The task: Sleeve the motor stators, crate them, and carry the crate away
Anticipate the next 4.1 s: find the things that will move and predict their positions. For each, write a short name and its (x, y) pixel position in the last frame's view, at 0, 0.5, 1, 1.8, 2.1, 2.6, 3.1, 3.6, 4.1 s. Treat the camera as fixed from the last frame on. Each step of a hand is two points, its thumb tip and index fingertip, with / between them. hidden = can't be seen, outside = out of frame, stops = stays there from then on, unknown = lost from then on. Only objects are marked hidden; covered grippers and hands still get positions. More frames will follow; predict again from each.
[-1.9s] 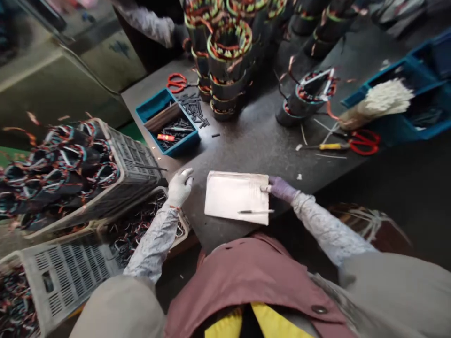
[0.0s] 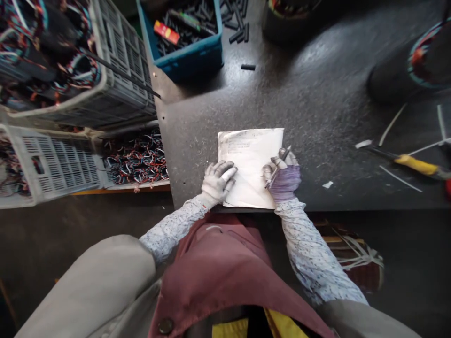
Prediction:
ballpoint pen: (278, 167) (278, 170) (278, 170) (277, 171) (278, 171) (278, 170) (279, 170) (281, 173) (288, 155)
left hand: (232, 179)/(234, 167) (223, 148)/(226, 137) (217, 149)/(219, 138) (229, 178)/(235, 173) (230, 174)/(234, 167) (232, 171)/(233, 162) (232, 170)/(233, 156) stops
right hand: (265, 167)/(268, 158) (266, 169)/(266, 161) (266, 169)/(266, 162) (266, 169)/(267, 161) (267, 169)/(268, 161) (267, 168)/(268, 161) (268, 169)/(268, 161) (272, 169)/(273, 163) (276, 140)/(270, 143)

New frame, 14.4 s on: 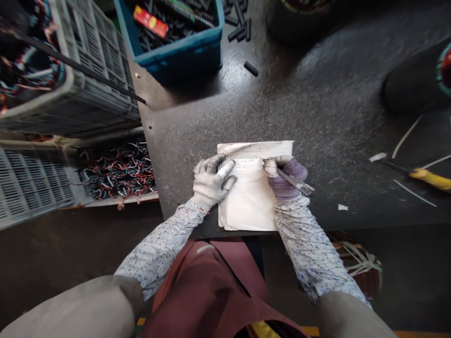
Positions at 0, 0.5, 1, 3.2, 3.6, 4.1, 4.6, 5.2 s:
white paper notepad: (253, 186) (253, 186) (253, 186) (253, 186) (253, 186) (253, 186) (253, 186) (252, 195)
ballpoint pen: (288, 177) (292, 171) (284, 168) (290, 175) (289, 178) (287, 178) (287, 178) (302, 183)
left hand: (233, 177)/(229, 163) (233, 180)/(232, 164) (220, 172)/(222, 160) (234, 177)/(232, 163) (233, 178)/(231, 164) (234, 178)/(231, 164) (234, 179)/(232, 164) (231, 173)/(230, 154)
right hand: (268, 158)/(270, 164) (277, 160)/(273, 163) (272, 154)/(265, 164) (275, 155)/(275, 158) (269, 160)/(273, 163) (269, 160)/(271, 165) (269, 161)/(271, 164) (272, 173)/(275, 179)

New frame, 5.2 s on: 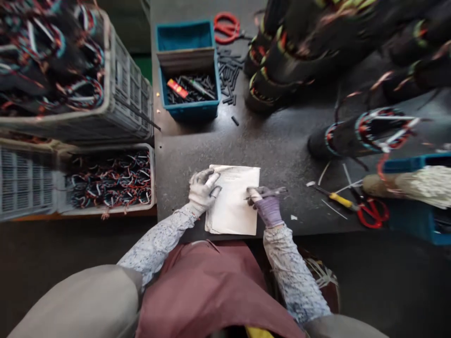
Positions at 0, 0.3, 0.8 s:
white paper notepad: (233, 200) (233, 203) (239, 208)
ballpoint pen: (266, 194) (246, 179) (234, 171)
left hand: (220, 185)/(219, 171) (224, 181)/(225, 160) (229, 181)/(226, 177)
right hand: (248, 186)/(250, 192) (237, 189)/(240, 178) (236, 179)/(235, 170)

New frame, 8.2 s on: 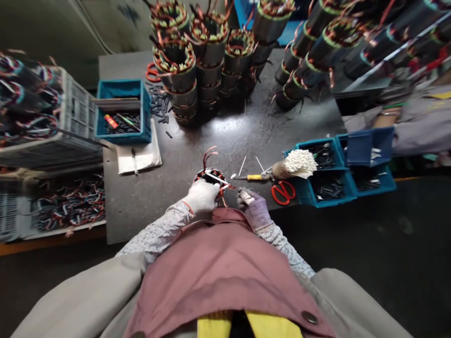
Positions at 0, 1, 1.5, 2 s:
small black insulating sleeve: (238, 191) (231, 185) (232, 184) (223, 180)
right hand: (238, 192)/(239, 190) (230, 187)/(232, 191) (234, 182)/(235, 190) (223, 180)/(223, 185)

